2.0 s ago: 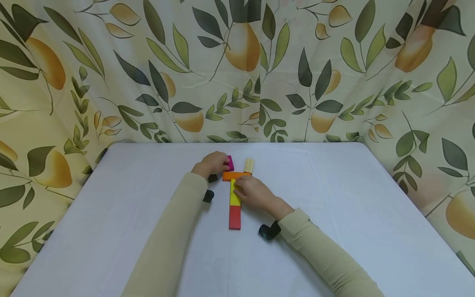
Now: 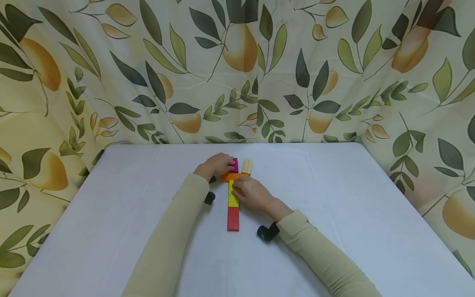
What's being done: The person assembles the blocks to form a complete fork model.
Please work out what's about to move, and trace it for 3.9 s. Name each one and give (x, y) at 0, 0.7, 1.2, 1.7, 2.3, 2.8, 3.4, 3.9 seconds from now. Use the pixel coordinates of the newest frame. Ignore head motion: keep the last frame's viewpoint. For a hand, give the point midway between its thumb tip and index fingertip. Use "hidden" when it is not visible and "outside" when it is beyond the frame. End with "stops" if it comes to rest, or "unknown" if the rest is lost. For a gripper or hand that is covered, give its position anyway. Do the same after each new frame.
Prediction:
left hand: (242, 169) (243, 166) (244, 167) (244, 167) (244, 168) (244, 167) (237, 164) (226, 168)

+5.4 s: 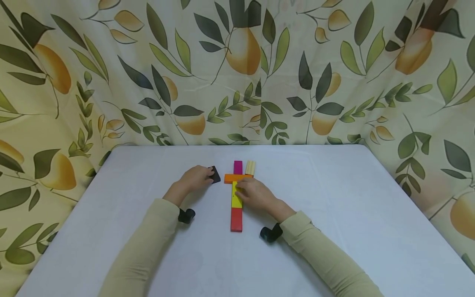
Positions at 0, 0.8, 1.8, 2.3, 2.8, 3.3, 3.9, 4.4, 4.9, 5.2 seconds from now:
dark brown block: (215, 174) (218, 171) (219, 169) (220, 167) (221, 167) (222, 167) stops
left hand: (223, 177) (226, 174) (227, 171) (228, 170) (229, 169) (230, 169) (230, 169) stops

